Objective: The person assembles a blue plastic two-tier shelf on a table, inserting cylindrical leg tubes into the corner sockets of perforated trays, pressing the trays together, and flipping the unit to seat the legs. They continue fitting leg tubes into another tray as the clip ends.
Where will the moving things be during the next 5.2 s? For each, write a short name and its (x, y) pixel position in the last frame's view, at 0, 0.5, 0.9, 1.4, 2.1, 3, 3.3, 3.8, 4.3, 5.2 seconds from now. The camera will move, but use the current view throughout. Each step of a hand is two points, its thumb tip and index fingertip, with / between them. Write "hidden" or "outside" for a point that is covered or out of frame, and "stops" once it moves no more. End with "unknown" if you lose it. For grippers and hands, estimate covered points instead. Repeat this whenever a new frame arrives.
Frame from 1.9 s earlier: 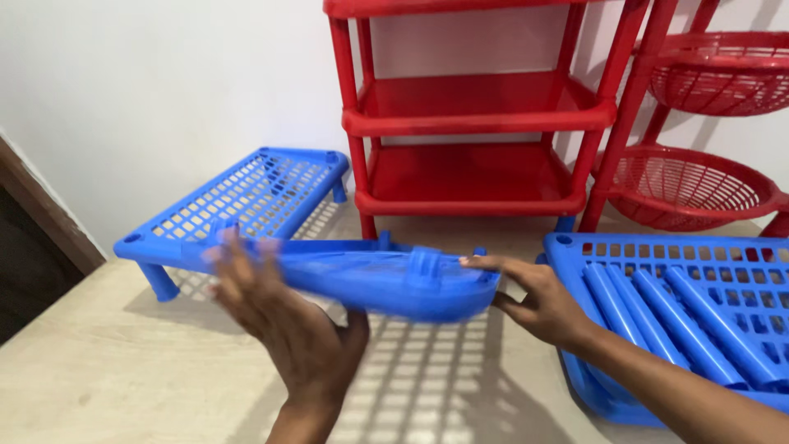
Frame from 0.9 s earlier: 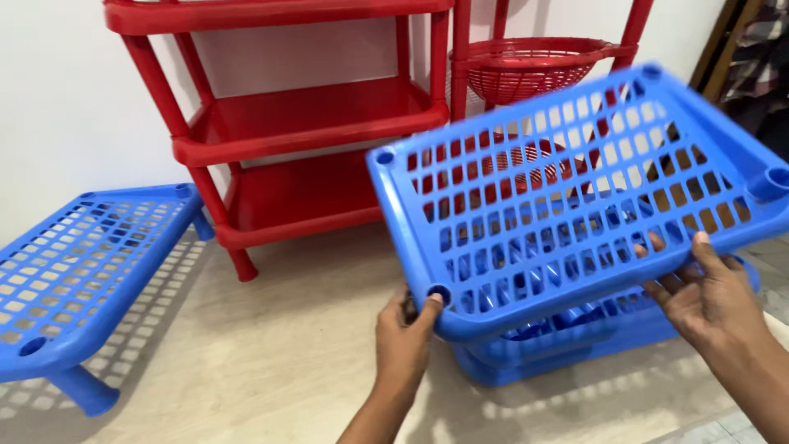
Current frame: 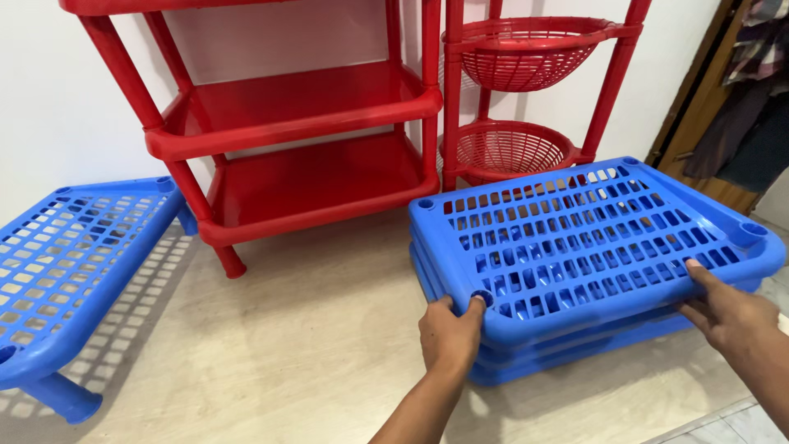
blue perforated plastic tray: (586, 241) (507, 254) stops
blue perforated plastic tray: (64, 261) (64, 261) (64, 261) (64, 261) outside outside outside (100, 384) (153, 386) (162, 385)
blue plastic leg tube: (62, 398) (62, 398) (62, 398) (62, 398) hidden (125, 278) (157, 300) (266, 327) (333, 352) (339, 359)
blue plastic leg tube: (187, 220) (187, 220) (187, 220) hidden hidden (216, 344) (248, 329) (291, 232) (301, 259) (266, 270)
left hand: (480, 298)/(465, 314) (418, 297)/(418, 291) (321, 318)/(336, 322) (67, 336)/(83, 338) (65, 340)/(55, 318) outside (53, 362)/(54, 378) (297, 378)/(287, 394) (270, 403)/(274, 406) outside/(259, 348)
right hand: (696, 265)/(701, 275) (612, 234)/(623, 238) (377, 292)/(384, 306) (133, 331)/(159, 342) (114, 300)/(111, 318) (103, 262)/(123, 261) (122, 277)/(139, 266) (232, 323)/(238, 273) (323, 366)/(308, 326) (302, 394)/(298, 358)

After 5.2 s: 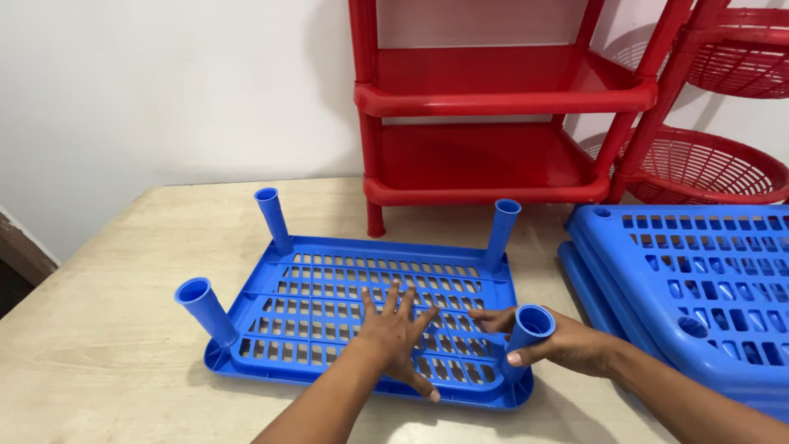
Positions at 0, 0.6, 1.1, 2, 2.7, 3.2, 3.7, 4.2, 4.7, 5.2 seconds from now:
blue perforated plastic tray: (370, 317) (373, 314) (372, 320) hidden (376, 332) (378, 332) (379, 330) (379, 331) (377, 329) (375, 326)
blue plastic leg tube: (525, 340) (523, 342) (527, 340) (545, 350) (540, 354) (543, 352) (542, 349) stops
left hand: (429, 405)/(431, 308) (442, 412)/(421, 320) (446, 416)/(421, 323) unknown
right hand: (506, 363)/(491, 327) (494, 337)/(509, 343) (493, 332)/(508, 333) (515, 321)/(527, 333) (516, 355)/(531, 352) (523, 371)/(519, 339) (514, 338)/(524, 343) (543, 372)/(527, 344) (517, 366)/(537, 339) (517, 365)/(530, 336)

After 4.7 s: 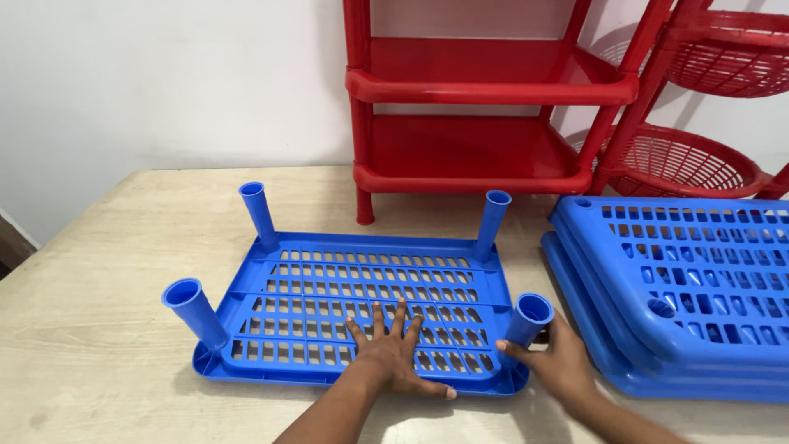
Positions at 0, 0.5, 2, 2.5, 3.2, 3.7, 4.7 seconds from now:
blue perforated plastic tray: (364, 311) (361, 308) (360, 307) (357, 322) (333, 341) (339, 340) (343, 336)
blue plastic leg tube: (524, 328) (525, 325) (678, 265) (676, 273) (671, 288) stops
blue plastic leg tube: (491, 223) (491, 223) (491, 223) (491, 223) (495, 292) (497, 291) (506, 297)
left hand: (450, 404)/(416, 317) (452, 401)/(414, 312) (452, 397)/(413, 311) (436, 425)/(411, 326) (455, 388)/(396, 313) (456, 407)/(398, 322) (455, 408)/(400, 321)
right hand: (498, 348)/(518, 322) (499, 347)/(512, 320) (670, 289)/(710, 287) (591, 256)/(616, 236) (481, 274)/(511, 272) (487, 281)/(498, 283) (500, 310)/(502, 290)

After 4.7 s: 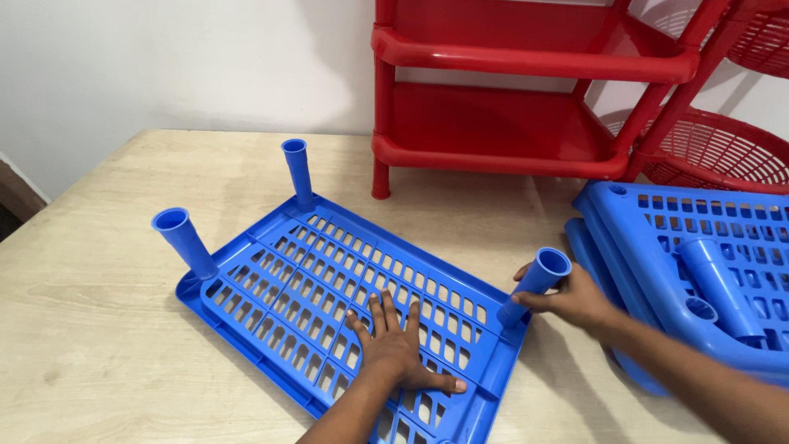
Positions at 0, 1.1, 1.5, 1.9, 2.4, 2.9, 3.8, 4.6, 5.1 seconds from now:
blue perforated plastic tray: (349, 313) hidden hidden (346, 312) (336, 312) (280, 321) (270, 325) (330, 333) (326, 318)
blue plastic leg tube: (534, 286) (536, 279) (708, 189) (753, 276) hidden hidden hidden hidden hidden
right hand: (516, 298)/(519, 277) (533, 297)/(516, 269) (708, 172)/(700, 181) (731, 267)/(779, 272) (727, 215)/(774, 212) (632, 230)/(663, 205) (506, 308)/(521, 284) (495, 287)/(504, 294) (502, 285)/(519, 287)

